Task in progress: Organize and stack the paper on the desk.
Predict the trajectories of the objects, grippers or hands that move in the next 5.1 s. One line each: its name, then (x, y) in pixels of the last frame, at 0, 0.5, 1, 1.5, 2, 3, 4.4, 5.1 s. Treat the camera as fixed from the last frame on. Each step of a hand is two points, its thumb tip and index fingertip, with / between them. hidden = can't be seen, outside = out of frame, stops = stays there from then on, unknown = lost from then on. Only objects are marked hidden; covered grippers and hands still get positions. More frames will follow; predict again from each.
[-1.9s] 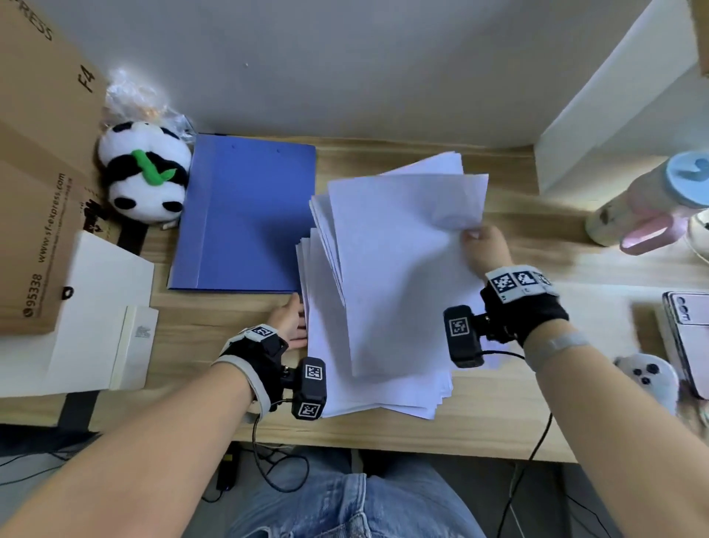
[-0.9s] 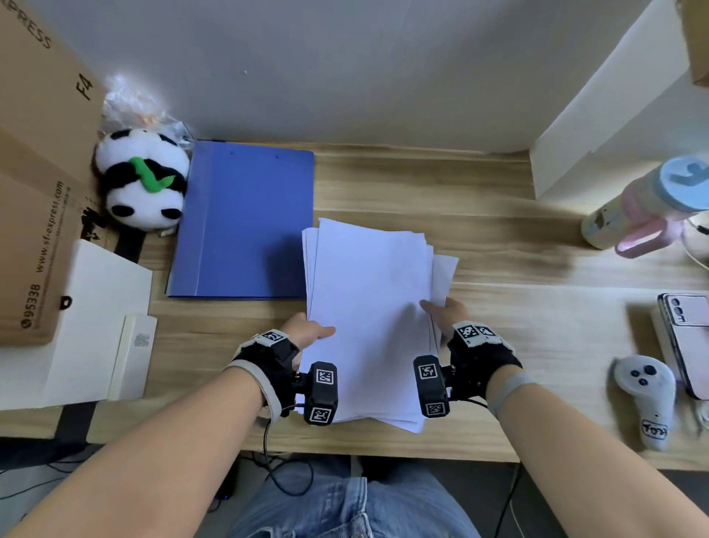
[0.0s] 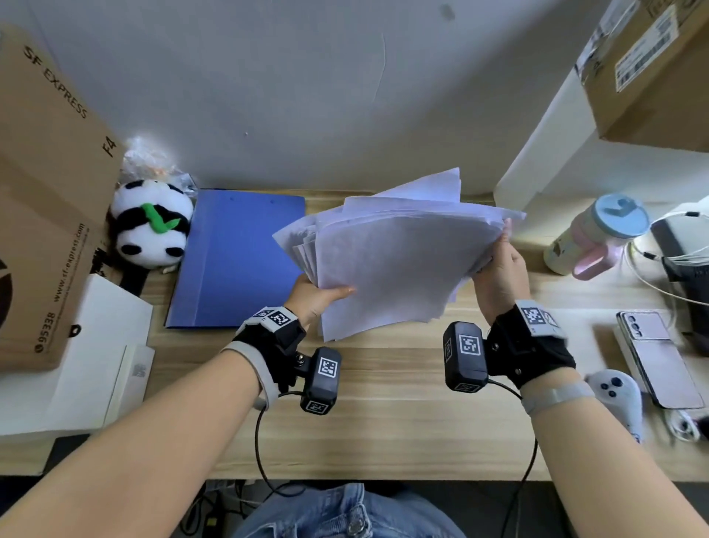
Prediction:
stack of white paper: (393, 261) (393, 260) (389, 265) (408, 266) (413, 255) (433, 227) (402, 263) (434, 325)
left hand: (354, 289)/(345, 275) (356, 288)/(350, 266) (347, 280)/(340, 267) (354, 272)/(351, 249) (370, 264)/(365, 246) (361, 253)/(369, 256) (363, 284)/(357, 274) (386, 338)/(391, 335)
right hand: (513, 222)/(469, 247) (504, 202)/(443, 215) (432, 281)/(431, 257) (450, 273)/(452, 260) (460, 264)/(460, 256) (364, 245)/(348, 190) (422, 285)/(426, 280) (492, 349)/(484, 342)

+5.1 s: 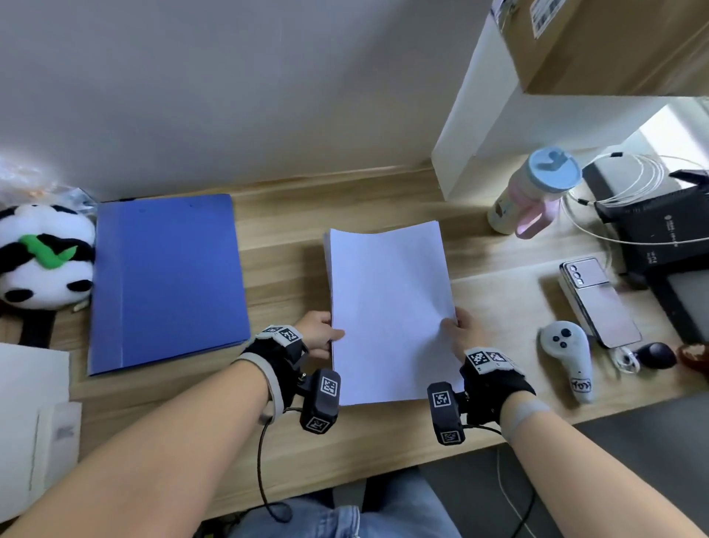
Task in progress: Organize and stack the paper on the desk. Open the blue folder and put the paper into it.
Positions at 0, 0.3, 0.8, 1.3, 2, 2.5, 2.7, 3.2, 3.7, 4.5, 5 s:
stack of white paper: (390, 311) (450, 318) (474, 307) stops
blue folder: (168, 280) (168, 280) (168, 280) (168, 280) (173, 273) (241, 289) (280, 282) (377, 297) (375, 298) (291, 325) (301, 318)
left hand: (342, 335)/(347, 330) (395, 339)/(405, 332) (413, 334)/(418, 328) (266, 306)/(279, 303) (142, 310)/(99, 310) (186, 324)/(187, 315) (226, 325)/(228, 312) (329, 324)/(306, 318) (317, 278)/(311, 269) (204, 255)/(188, 242) (189, 334)/(173, 311)
right hand: (449, 324)/(440, 319) (507, 330)/(496, 327) (509, 293)/(507, 279) (357, 295)/(349, 294) (244, 303)/(232, 301) (300, 300)/(312, 300) (335, 290)/(340, 292) (433, 299)/(441, 291) (435, 279)/(418, 284) (270, 307)/(255, 326) (311, 331)/(326, 347)

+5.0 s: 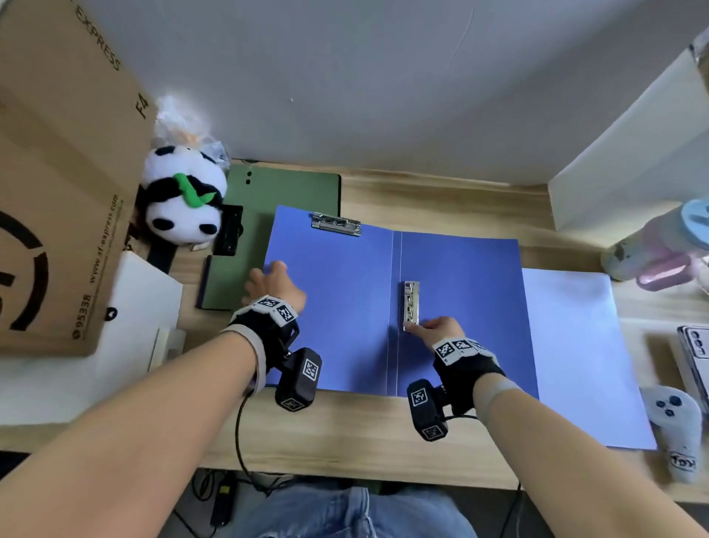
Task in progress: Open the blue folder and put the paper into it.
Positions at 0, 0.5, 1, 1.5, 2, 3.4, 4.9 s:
left hand: (293, 298)/(281, 272) (303, 298)/(265, 256) (303, 300)/(262, 261) (303, 304)/(260, 267) (306, 301)/(262, 270) (289, 286)/(256, 241) (508, 331)/(512, 328)
right hand: (403, 326)/(415, 345) (405, 326)/(425, 338) (402, 329)/(418, 341) (382, 252)/(377, 254) (313, 213)/(320, 220) (419, 237)/(411, 238) (623, 339)/(616, 330)

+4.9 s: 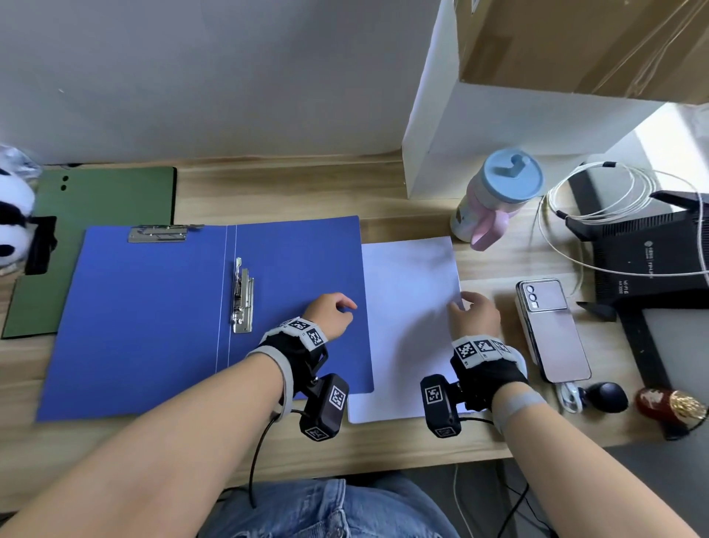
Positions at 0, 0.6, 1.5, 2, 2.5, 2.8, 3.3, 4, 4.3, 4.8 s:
sheaf of white paper: hidden (413, 324) (362, 190) (321, 249) (309, 245) (311, 287) (301, 303) stops
left hand: (344, 313)/(354, 309) (344, 314)/(354, 311) (306, 239)/(302, 223) (286, 275)/(274, 255) (276, 267)/(271, 258) (243, 286)/(245, 286) (206, 294)/(212, 295) (220, 254)/(232, 261) (231, 296)/(219, 306) (233, 315)/(219, 327)
right hand: (459, 304)/(460, 294) (459, 305)/(462, 300) (414, 207)/(411, 199) (350, 271)/(354, 256) (347, 264)/(348, 268) (363, 285)/(358, 288) (346, 299)/(348, 302) stops

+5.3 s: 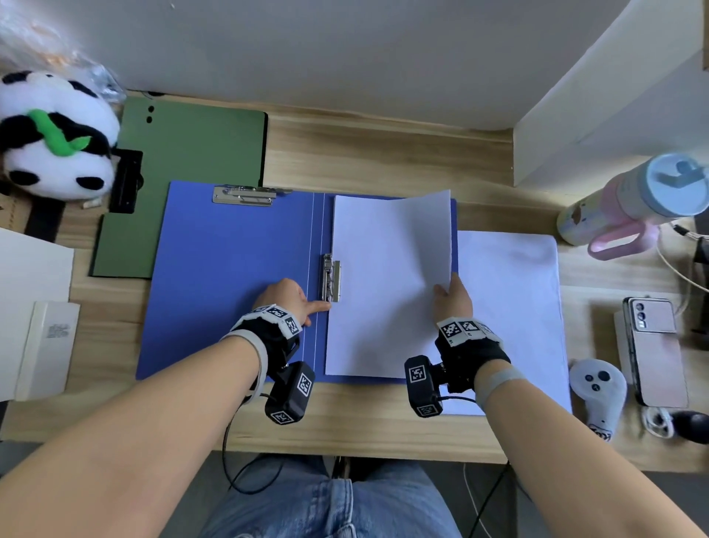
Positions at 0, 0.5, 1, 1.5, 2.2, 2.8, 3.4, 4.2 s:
sheaf of white paper: (390, 285) (406, 294) stops
sheaf of white paper: hidden hidden hidden hidden hidden hidden (506, 317) (549, 196)
left hand: (333, 303)/(302, 316) (315, 284)/(327, 285) (424, 301)/(434, 297) (446, 307)/(455, 309) (447, 306)/(453, 308) (448, 307)/(450, 307) (448, 308)/(450, 309) (461, 219)/(466, 199)
right hand: (443, 288)/(440, 284) (491, 289)/(495, 274) (566, 310)/(554, 304) (559, 311)/(544, 306) (565, 299)/(566, 277) (562, 293)/(560, 281) (550, 294)/(548, 302) (652, 202)/(668, 233)

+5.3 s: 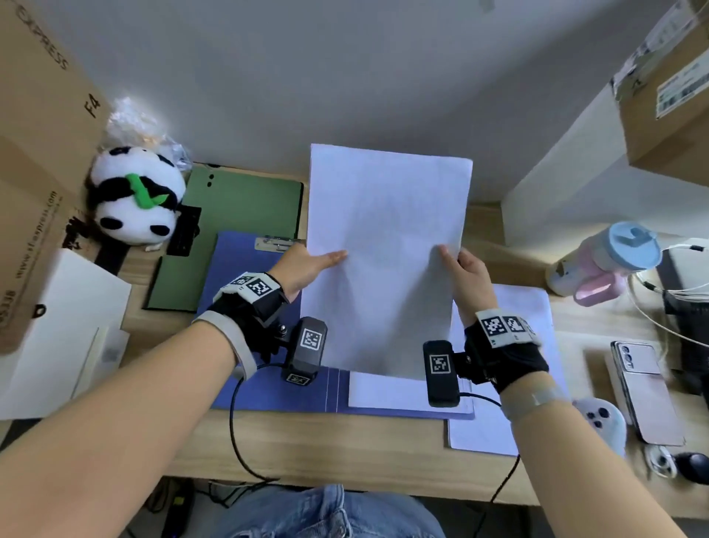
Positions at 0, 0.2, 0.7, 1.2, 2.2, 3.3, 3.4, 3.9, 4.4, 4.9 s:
blue folder: (294, 355) (294, 355) (294, 355) (294, 355) (294, 355) (294, 355) (294, 355) (350, 329) (345, 326) (404, 320)
sheaf of white paper: (382, 261) (320, 306) (272, 334) (270, 324) (270, 327) (270, 322) (270, 322) (270, 322) (281, 307) hidden
left hand: (345, 254)/(341, 244) (285, 293)/(286, 284) (225, 300)/(222, 298) (224, 287)/(214, 279) (224, 283)/(220, 284) (226, 285)/(226, 284) (226, 286)/(221, 282) (212, 326)/(190, 333) (244, 244)/(252, 251) (393, 218)/(411, 265)
right hand: (436, 247)/(430, 263) (379, 259)/(375, 270) (334, 291)/(330, 293) (340, 268)/(340, 263) (261, 220)/(272, 238) (298, 227)/(301, 232) (312, 243)/(311, 246) (317, 319)/(311, 323) (334, 302)/(325, 308) (451, 267)/(421, 287)

